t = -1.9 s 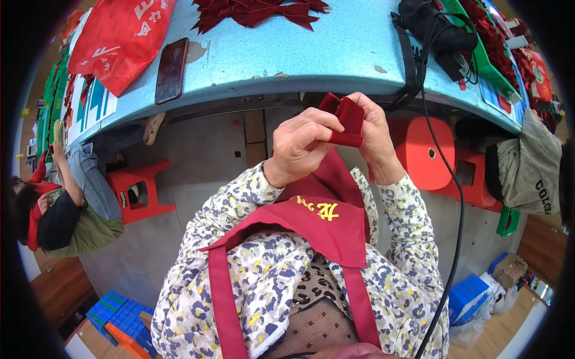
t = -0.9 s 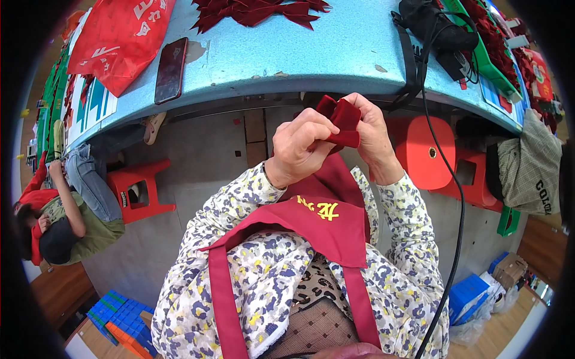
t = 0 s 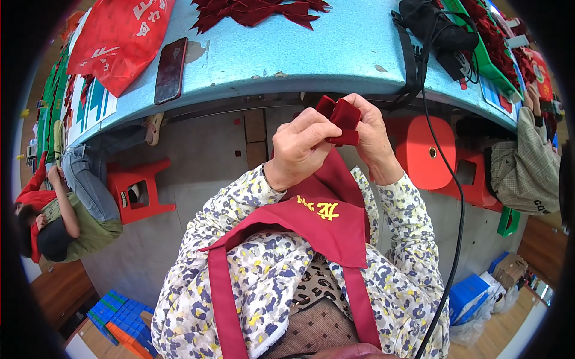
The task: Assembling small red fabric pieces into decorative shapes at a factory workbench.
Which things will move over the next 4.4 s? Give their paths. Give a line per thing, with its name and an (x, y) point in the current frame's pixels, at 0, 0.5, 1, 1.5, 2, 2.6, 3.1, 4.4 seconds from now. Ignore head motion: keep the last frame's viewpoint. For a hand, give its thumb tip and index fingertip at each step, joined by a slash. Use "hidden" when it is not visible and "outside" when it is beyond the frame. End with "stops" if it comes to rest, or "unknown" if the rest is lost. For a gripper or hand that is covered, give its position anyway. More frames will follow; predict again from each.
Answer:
left hand: (329, 137)/(335, 129) (331, 143)/(333, 139) (337, 149)/(343, 134) (335, 144)/(342, 141) (332, 143)/(344, 142) (330, 137)/(339, 135) (329, 126)/(329, 117) (334, 131)/(341, 123)
right hand: (338, 114)/(336, 108) (340, 117)/(336, 111) (342, 118)/(340, 112) (342, 120)/(341, 111) (342, 115)/(341, 108) (344, 110)/(341, 106) (347, 109)/(342, 107) (352, 108)/(346, 107)

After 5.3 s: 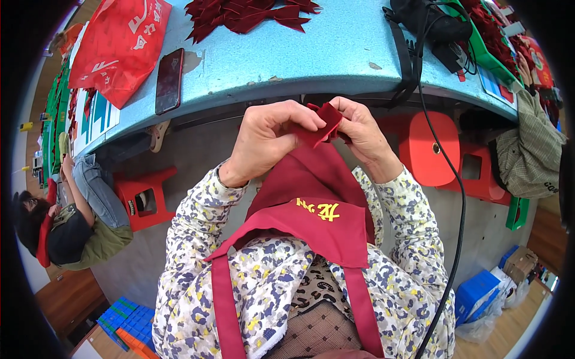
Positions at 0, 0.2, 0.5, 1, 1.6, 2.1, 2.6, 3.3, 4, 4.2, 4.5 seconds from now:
dark red velvet ribbon: (325, 125) (326, 124) (327, 119) (319, 118) (318, 120) (322, 119) (321, 120) (320, 121) (314, 144) (314, 149) (314, 158)
left hand: (306, 135)/(314, 125) (309, 131)/(316, 124) (303, 116)/(310, 116) (291, 119)/(309, 115) (295, 122)/(296, 118) (296, 134)/(307, 139) (295, 139)/(306, 140) (292, 140)/(302, 141) (298, 148)/(294, 150) (298, 155)/(292, 155) (300, 161)/(294, 158)
right hand: (329, 113)/(323, 113) (331, 112)/(324, 111) (330, 115)/(323, 113) (325, 110)/(314, 110) (325, 109)/(317, 111) (328, 104)/(320, 107) (328, 104)/(320, 107) (327, 104)/(320, 107) (324, 116)/(312, 114) (319, 121)/(305, 115) (317, 127)/(299, 113)

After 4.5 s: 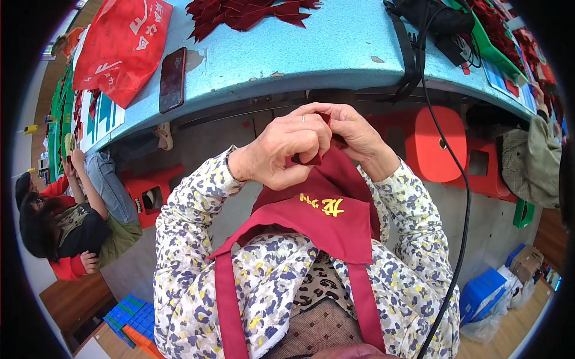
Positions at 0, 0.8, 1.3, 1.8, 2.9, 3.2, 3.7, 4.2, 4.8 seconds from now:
dark red velvet ribbon: (314, 156) (313, 154) (317, 153) (365, 144) (373, 135) (369, 131) (372, 139) (368, 135) (366, 107)
left hand: (299, 160)/(292, 157) (305, 161)/(293, 152) (323, 171)/(315, 164) (360, 152)/(377, 152) (380, 138)/(385, 133) (382, 139)/(395, 130) (385, 141)/(410, 133) (357, 151)/(367, 144) (352, 132)/(359, 125)
right hand: (316, 125)/(298, 111) (317, 121)/(308, 119) (329, 128)/(311, 120) (354, 125)/(347, 126) (366, 125)/(355, 122) (368, 128)/(356, 123) (366, 120)/(356, 115) (362, 124)/(357, 125) (368, 97)/(363, 95)

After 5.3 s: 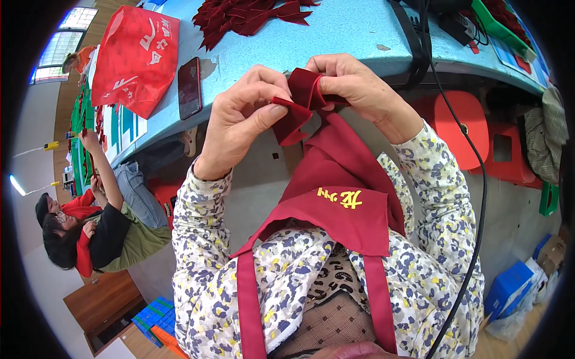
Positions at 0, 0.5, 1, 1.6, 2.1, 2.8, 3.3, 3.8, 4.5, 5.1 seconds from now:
dark red velvet ribbon: (299, 103) (294, 102) (289, 103) (278, 97) (267, 100) (259, 107) (252, 106) (249, 108) (258, 108) (245, 116)
left hand: (283, 108)/(289, 103) (279, 128)/(286, 125) (274, 118)/(283, 112) (254, 95)/(261, 90) (247, 108)/(253, 106) (241, 122)/(241, 116) (237, 114)/(243, 111) (233, 108)/(240, 106) (243, 108)/(250, 110) (231, 135)/(232, 130)
right hand: (307, 84)/(303, 88) (298, 78)/(297, 86) (299, 84)/(298, 91) (289, 84)/(278, 93) (276, 92)/(267, 96) (267, 93)/(256, 97) (258, 92)/(252, 98) (252, 105)/(249, 101) (256, 108)/(258, 102) (237, 119)/(242, 114)

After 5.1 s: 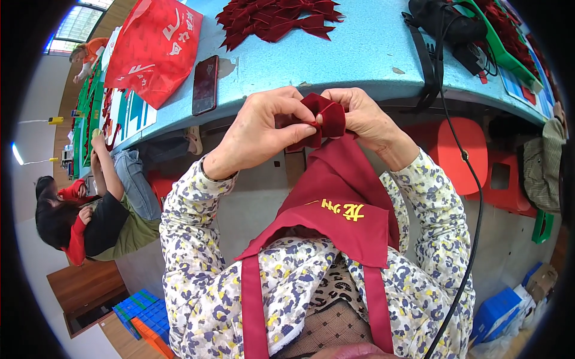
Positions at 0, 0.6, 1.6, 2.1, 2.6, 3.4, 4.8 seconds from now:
dark red velvet ribbon: (323, 118) (341, 106) (346, 114) (343, 112) (339, 106) (339, 104) (314, 121)
left hand: (309, 131)/(309, 126) (330, 114)/(332, 110) (337, 123)/(340, 119) (336, 120)/(339, 115) (330, 110)/(332, 105) (332, 111)/(335, 108) (308, 124)/(309, 120)
right hand: (316, 118)/(317, 115) (339, 107)/(338, 104) (350, 120)/(362, 116) (351, 113)/(365, 112) (362, 108)/(370, 104) (350, 115)/(341, 103) (317, 126)/(314, 120)

